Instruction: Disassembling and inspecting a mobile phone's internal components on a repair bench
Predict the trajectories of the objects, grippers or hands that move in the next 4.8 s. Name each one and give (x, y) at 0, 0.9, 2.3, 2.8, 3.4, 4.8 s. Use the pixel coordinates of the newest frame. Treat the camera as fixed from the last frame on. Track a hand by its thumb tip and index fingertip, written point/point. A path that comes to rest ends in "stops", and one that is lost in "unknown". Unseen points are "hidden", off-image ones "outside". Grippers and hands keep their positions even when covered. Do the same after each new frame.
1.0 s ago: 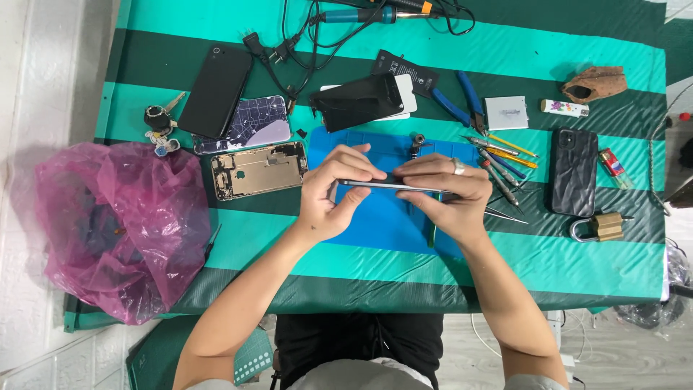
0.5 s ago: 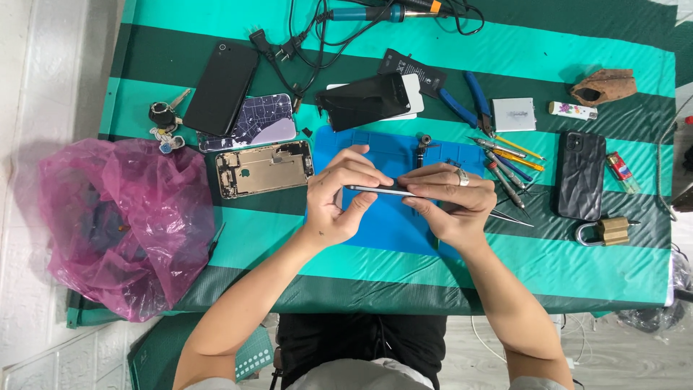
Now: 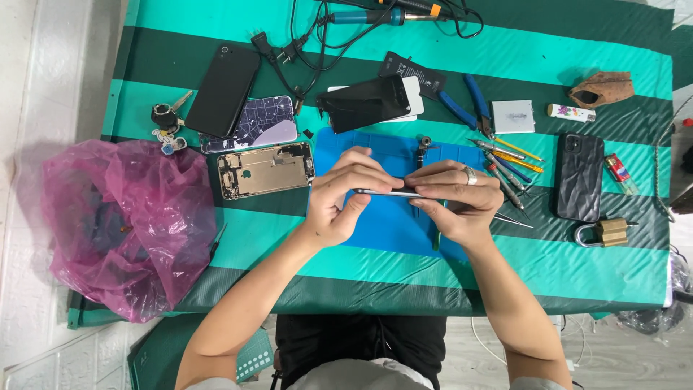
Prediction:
slim dark smartphone with metallic edge: (401, 194) (399, 184) (394, 164) (396, 169) (373, 183) (391, 183)
left hand: (369, 195)/(394, 192) (361, 179)/(381, 179) (328, 155)/(343, 157) (378, 171)/(389, 164) (390, 182)/(396, 182) (360, 180)/(358, 175)
right hand: (407, 198)/(415, 193) (405, 187)/(411, 182) (409, 171)/(415, 160) (412, 178)/(420, 171) (392, 191)/(393, 183) (402, 199)/(406, 182)

